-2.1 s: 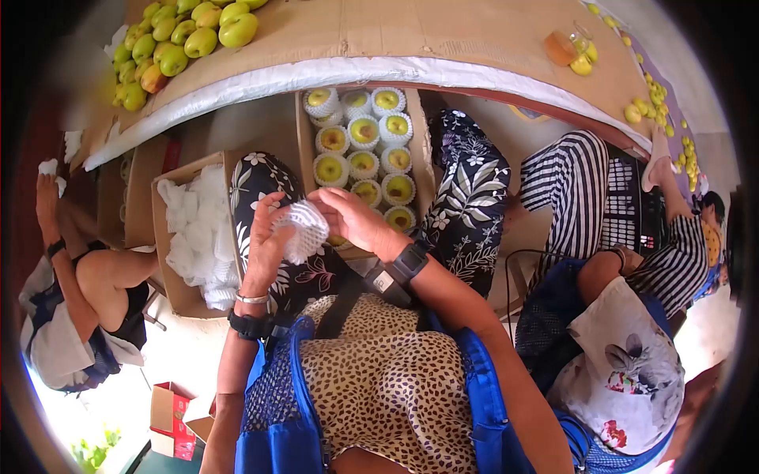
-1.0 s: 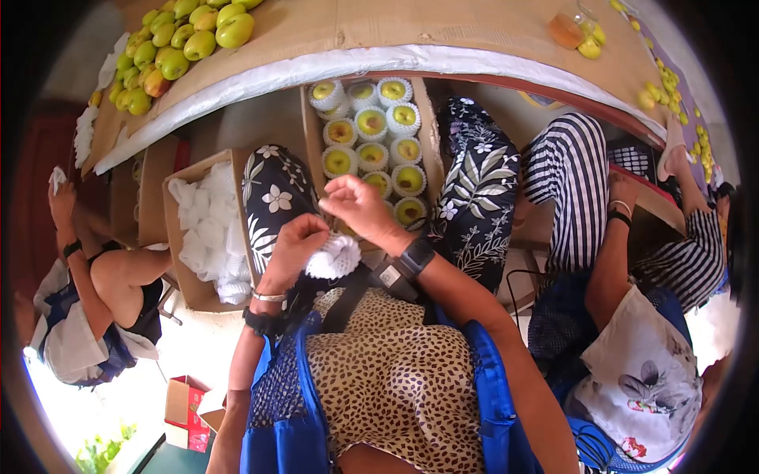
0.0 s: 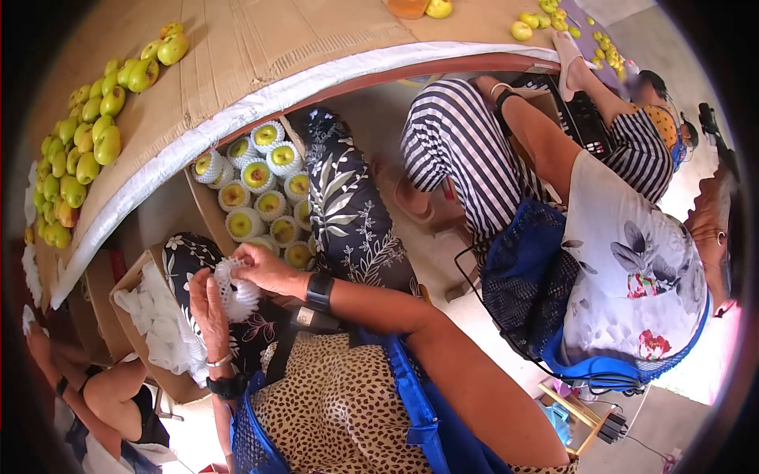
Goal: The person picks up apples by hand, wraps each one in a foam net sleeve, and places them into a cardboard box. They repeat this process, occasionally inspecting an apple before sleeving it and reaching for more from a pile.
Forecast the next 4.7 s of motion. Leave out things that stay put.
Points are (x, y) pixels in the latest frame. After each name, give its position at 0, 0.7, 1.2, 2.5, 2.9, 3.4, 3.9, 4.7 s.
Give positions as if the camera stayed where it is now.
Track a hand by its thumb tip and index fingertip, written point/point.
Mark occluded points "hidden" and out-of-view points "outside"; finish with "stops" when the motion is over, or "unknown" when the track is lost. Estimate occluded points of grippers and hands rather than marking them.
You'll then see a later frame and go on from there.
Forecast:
white foam net sleeve: (236, 290) (225, 287) (241, 291) (232, 265) (232, 264) (230, 261) (220, 266) (249, 260)
left hand: (214, 280)/(210, 273) (212, 293)/(199, 276) (210, 279)/(224, 266) (228, 284)/(211, 263) (221, 287)/(210, 264) (226, 275)/(188, 251) (208, 280)/(202, 268) (234, 280)/(216, 263)
right hand: (231, 276)/(232, 261) (234, 297)/(234, 284) (236, 271)/(237, 258) (231, 260)/(232, 248) (237, 242)/(239, 239) (250, 234)/(248, 218) (252, 210)/(254, 205) (241, 234)/(244, 229)

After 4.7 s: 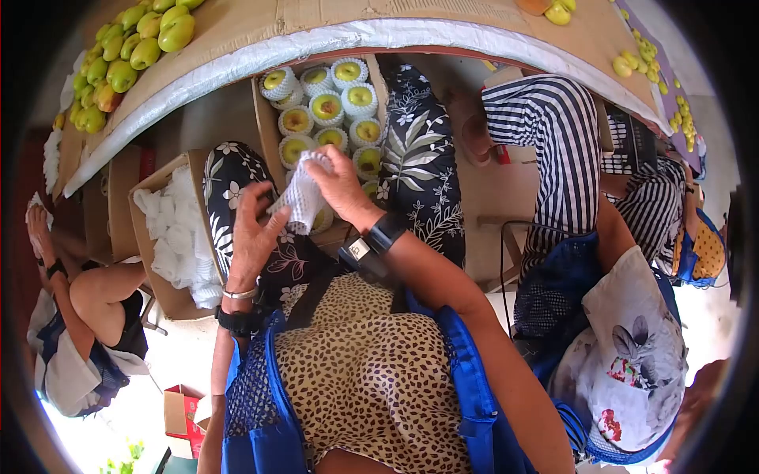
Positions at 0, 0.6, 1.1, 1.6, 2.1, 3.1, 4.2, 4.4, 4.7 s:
white foam net sleeve: (304, 193) (291, 214) (290, 209) (313, 200) (323, 196) (258, 191) (232, 186) (238, 186) (238, 188)
left hand: (283, 209)/(267, 187) (312, 232)/(313, 218) (330, 228)/(327, 225) (330, 219)/(327, 208) (309, 219)/(309, 194) (258, 206)/(246, 184) (223, 182)/(217, 173) (225, 192)/(221, 184) (227, 187)/(227, 180)
right hand: (304, 165)/(307, 160) (268, 193)/(273, 179) (275, 174)/(272, 166) (308, 139)/(300, 137) (351, 135)/(336, 143) (269, 222)/(272, 183) outside outside outside

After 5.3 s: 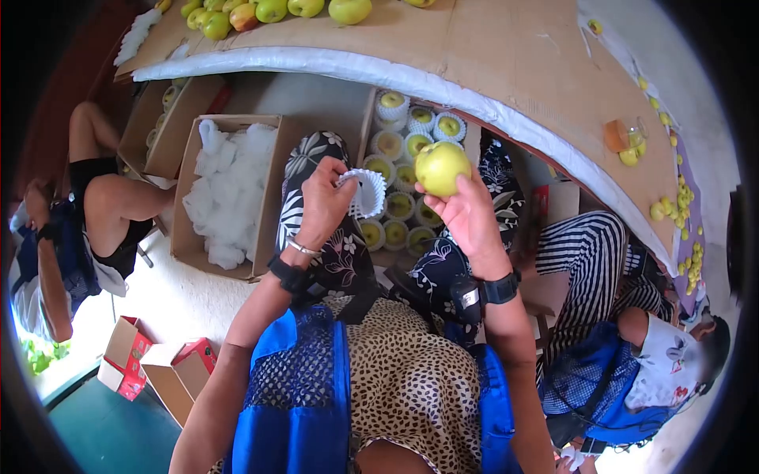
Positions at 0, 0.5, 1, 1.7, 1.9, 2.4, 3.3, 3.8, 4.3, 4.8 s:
white foam net sleeve: (364, 193) (371, 202) (379, 182) (395, 162) (396, 169) (384, 172) (412, 184) (404, 207) (385, 208) (359, 195)
yellow-green apple with red blush: (442, 169) (395, 206) (397, 213) (391, 181) (393, 189) (379, 178) (409, 183) (397, 202) (381, 203) (363, 195)
left hand: (355, 179)/(346, 175) (373, 187)/(371, 187) (394, 199)/(392, 191) (393, 191)/(374, 162) (396, 198)/(383, 164) (381, 193)/(364, 162) (395, 220)/(404, 212) (388, 167)/(398, 152) (359, 165)/(380, 169) (338, 164)/(372, 163)
right hand: (461, 177)/(444, 156) (398, 228)/(406, 184) (384, 238)/(415, 177) (398, 208)/(420, 167) (421, 195)/(421, 181) (395, 210)/(404, 193) (402, 202)/(427, 173) (398, 210)/(406, 182) (381, 215)/(398, 193) (630, 254)/(628, 193)

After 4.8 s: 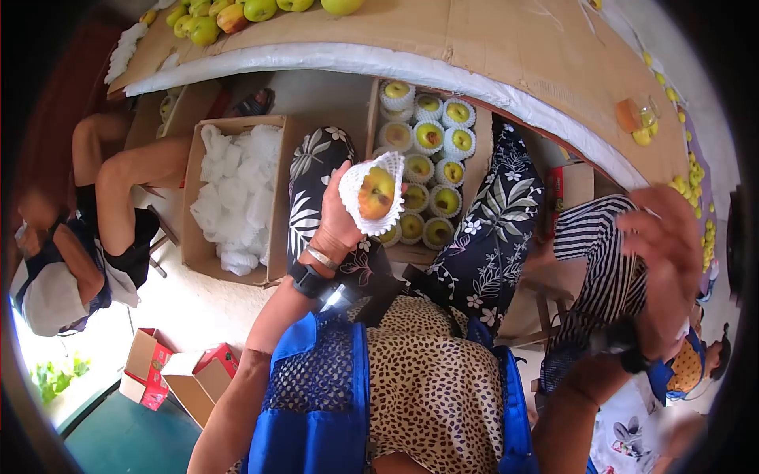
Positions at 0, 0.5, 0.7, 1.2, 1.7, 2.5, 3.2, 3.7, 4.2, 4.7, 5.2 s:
white foam net sleeve: (371, 193) (389, 197) (395, 200) (396, 200) (386, 197) (375, 199) (367, 193) (369, 190) (384, 195) (388, 189) (393, 186)
yellow-green apple with red blush: (375, 193) (381, 196) (386, 199) (391, 200) (391, 196) (375, 187) (370, 186) (369, 185) (385, 193) (384, 191) (392, 200)
left hand: (346, 163)/(382, 159) (348, 164)/(380, 162) (355, 163)/(387, 167) (371, 172)/(386, 171) (379, 179)/(389, 174) (350, 164)/(378, 155) (357, 176)/(363, 171) (333, 169)/(358, 155) (352, 173)/(382, 162) (374, 177)/(379, 160) (388, 203)/(378, 152)
right hand: (659, 257)/(654, 187) (416, 212)/(417, 197) (408, 209)/(413, 185) (401, 207)/(410, 175) (385, 206)/(397, 168) (412, 202)/(406, 184) (388, 212)/(393, 201) (386, 228)/(423, 160) (368, 228)/(404, 167) (385, 227)/(419, 155) (409, 192)/(408, 163)

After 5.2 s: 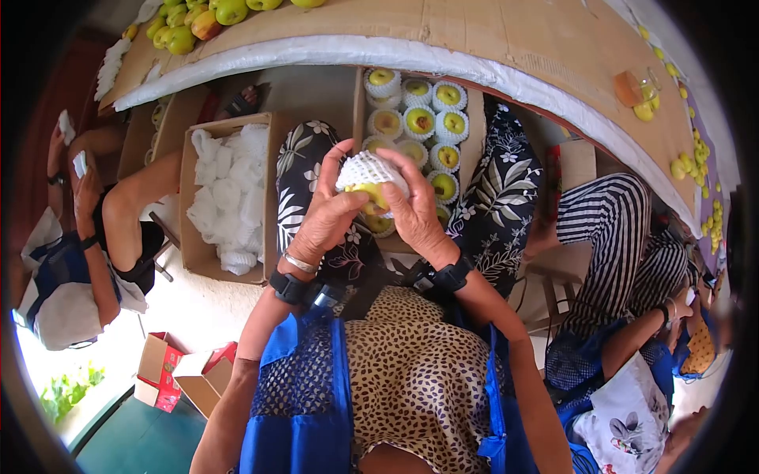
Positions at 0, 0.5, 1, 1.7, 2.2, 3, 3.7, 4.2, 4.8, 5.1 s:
white foam net sleeve: (370, 177) (360, 176) (362, 195) (335, 201) (364, 179) (400, 162) (414, 213) (412, 223) stops
yellow-green apple with red blush: (370, 191) (360, 177) (363, 195) (333, 201) (361, 179) (404, 159) (415, 214) (413, 224) stops
left hand: (364, 195)/(354, 143) (347, 168)/(353, 155) (335, 159)/(366, 164) (295, 176)/(321, 177) (327, 146)/(349, 150) (342, 142)/(371, 148) (243, 212)/(257, 199) (251, 209)/(259, 203) stops
right hand: (384, 182)/(384, 151) (368, 213)/(407, 132) (361, 221)/(374, 155) (326, 229)/(331, 167) (389, 179)/(381, 163) (435, 153)/(424, 136) (422, 213)/(419, 191) (423, 225)/(413, 204) stops

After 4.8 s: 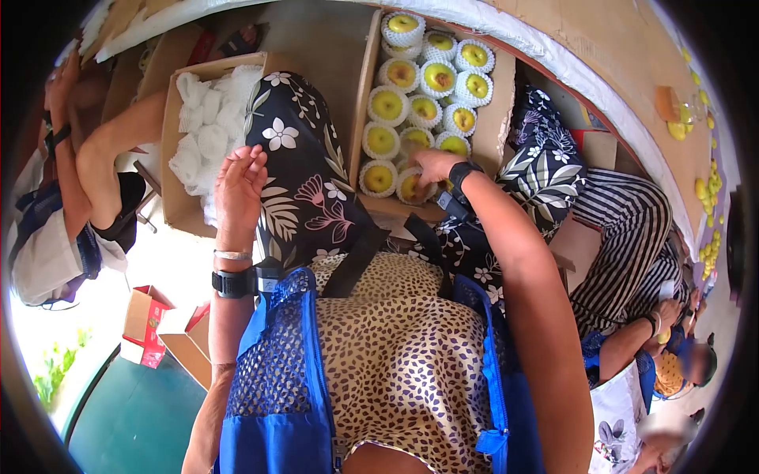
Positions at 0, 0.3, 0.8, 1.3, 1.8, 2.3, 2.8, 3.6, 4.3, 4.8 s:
white foam net sleeve: hidden hidden hidden hidden (238, 138) (325, 121) (361, 154) (364, 147) (354, 128) (385, 138)
left hand: (241, 156)/(245, 151) (241, 157)/(244, 151) (242, 173)/(239, 155) (249, 175)/(241, 162) (230, 140)/(230, 151) (322, 138)/(297, 107) (325, 132)/(346, 140) (321, 133)/(320, 132) (362, 154)/(350, 139) (364, 156)/(352, 142)
right hand: (422, 189)/(411, 162) (421, 191)/(412, 166) (429, 122)/(429, 108) (497, 108)/(491, 102) (497, 112)/(491, 104) (343, 137)/(353, 109) (390, 149)/(393, 136) (418, 138)/(414, 127) (373, 148)/(370, 124) (422, 125)/(402, 121)

